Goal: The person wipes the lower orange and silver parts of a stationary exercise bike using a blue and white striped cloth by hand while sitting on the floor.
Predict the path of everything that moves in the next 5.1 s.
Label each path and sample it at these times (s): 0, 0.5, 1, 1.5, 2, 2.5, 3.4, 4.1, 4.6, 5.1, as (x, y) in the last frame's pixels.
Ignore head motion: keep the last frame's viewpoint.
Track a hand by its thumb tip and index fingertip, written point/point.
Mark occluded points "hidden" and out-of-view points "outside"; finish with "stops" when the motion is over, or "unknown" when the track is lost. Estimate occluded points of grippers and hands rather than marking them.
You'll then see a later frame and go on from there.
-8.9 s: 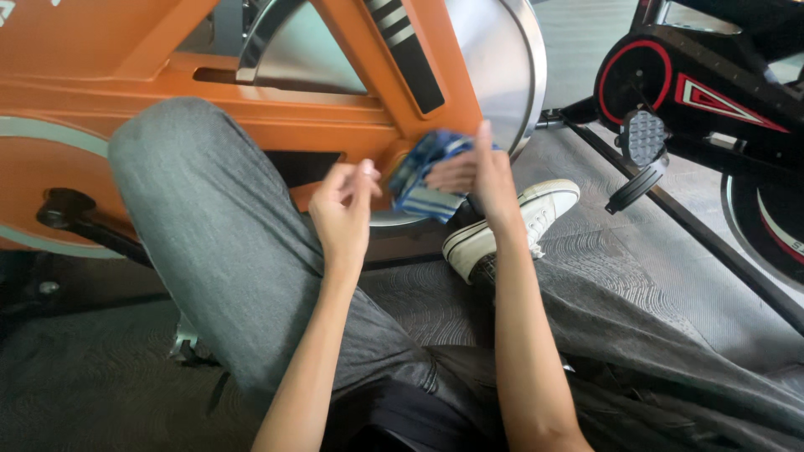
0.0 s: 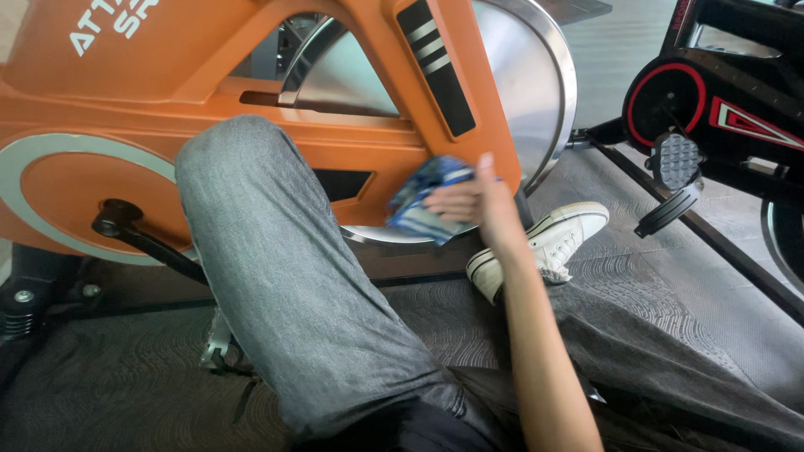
blue and white striped cloth: (431, 198) (432, 197) (450, 187) (447, 191) (444, 197) (441, 195) (458, 209) (450, 192) (454, 201) (449, 207)
right hand: (487, 157)/(430, 195) (483, 154)/(429, 189) (505, 146)/(446, 183) (499, 150)/(440, 187) (494, 152)/(438, 192) (492, 152)/(438, 191) (508, 153)/(458, 206) (513, 149)/(450, 187) (512, 151)/(451, 195) (504, 152)/(452, 203)

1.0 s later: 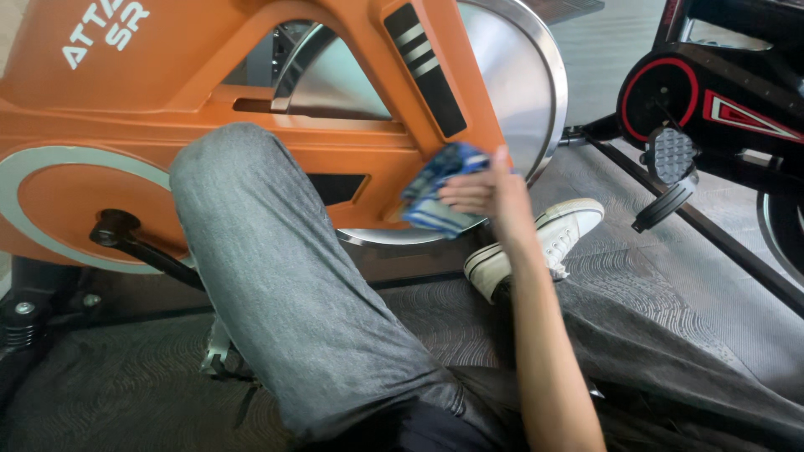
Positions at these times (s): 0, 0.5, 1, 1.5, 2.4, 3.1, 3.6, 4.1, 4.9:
blue and white striped cloth: (445, 190) (442, 194) (440, 199) (437, 198) (454, 211) (445, 195) (449, 204) (445, 209) (427, 191)
left hand: (550, 406)/(528, 439) (480, 335)/(469, 333) (483, 343)/(478, 341) stops
right hand: (499, 148)/(442, 185) (492, 152)/(436, 190) (488, 154)/(434, 195) (486, 154)/(433, 193) (502, 154)/(454, 208) (506, 151)/(445, 190) (506, 152)/(446, 197) (497, 153)/(448, 206) (485, 155)/(428, 185)

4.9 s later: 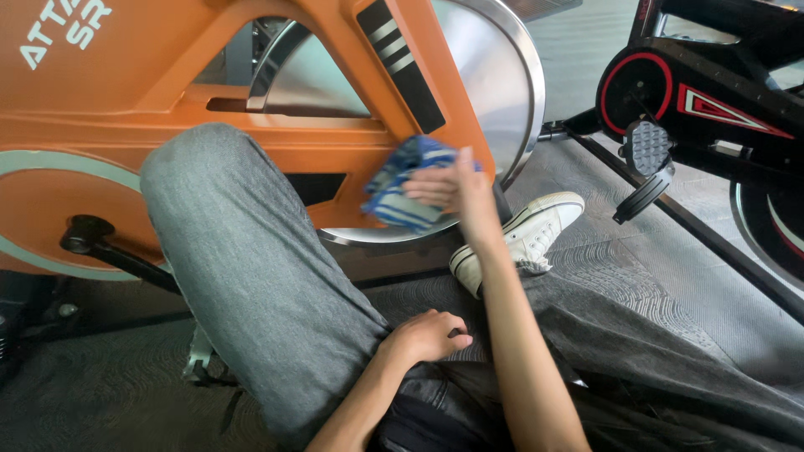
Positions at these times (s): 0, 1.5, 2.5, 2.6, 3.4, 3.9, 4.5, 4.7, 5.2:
blue and white striped cloth: (410, 185) (412, 213) (397, 205) (414, 212) (439, 195) (432, 197) (431, 204) (416, 184) (434, 181)
right hand: (466, 148)/(411, 179) (449, 155)/(414, 212) (422, 162)/(394, 200) (429, 163)/(408, 205) (492, 143)/(440, 192) (486, 144)/(432, 193) (492, 145)/(434, 199) (490, 143)/(416, 177) (502, 141)/(430, 173)

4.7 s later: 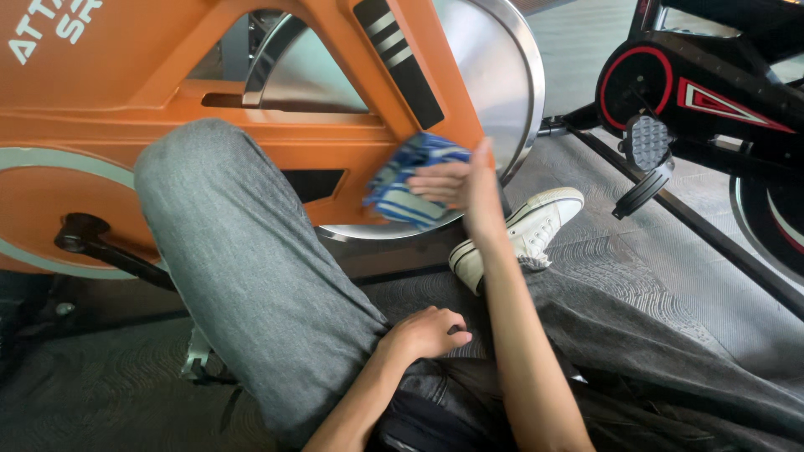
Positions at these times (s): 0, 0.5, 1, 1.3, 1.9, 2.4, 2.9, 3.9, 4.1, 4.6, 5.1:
blue and white striped cloth: (413, 181) (431, 177) (442, 194) (381, 192) (388, 186) (417, 185) (431, 193) (425, 213) (434, 195) (435, 211) (413, 214)
right hand: (487, 139)/(413, 173) (500, 137)/(427, 169) (486, 141)/(448, 193) (426, 159)/(385, 186) (436, 152)/(392, 179) (471, 143)/(415, 178) (484, 140)/(431, 188) (457, 153)/(427, 207) (490, 141)/(434, 189) (463, 151)/(430, 208) (443, 158)/(408, 214)

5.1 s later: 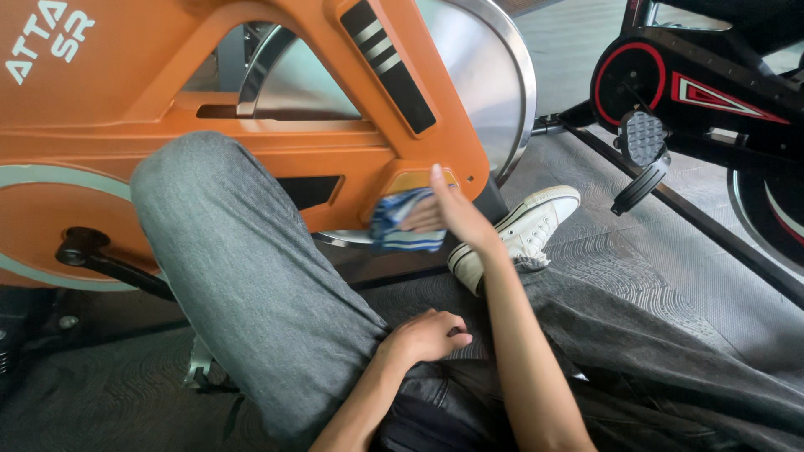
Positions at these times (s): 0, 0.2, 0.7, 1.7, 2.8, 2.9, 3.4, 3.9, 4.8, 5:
blue and white striped cloth: (407, 218) (428, 204) (410, 215) (399, 194) (416, 190) (400, 190) (430, 186) (433, 199) (400, 212) (432, 207)
right hand: (435, 162)/(403, 219) (476, 145)/(430, 202) (450, 156)/(410, 215) (462, 148)/(398, 187) (479, 143)/(415, 181) (465, 147)/(400, 181) (497, 140)/(430, 175) (485, 142)/(432, 193) (442, 156)/(398, 207) (475, 147)/(434, 202)

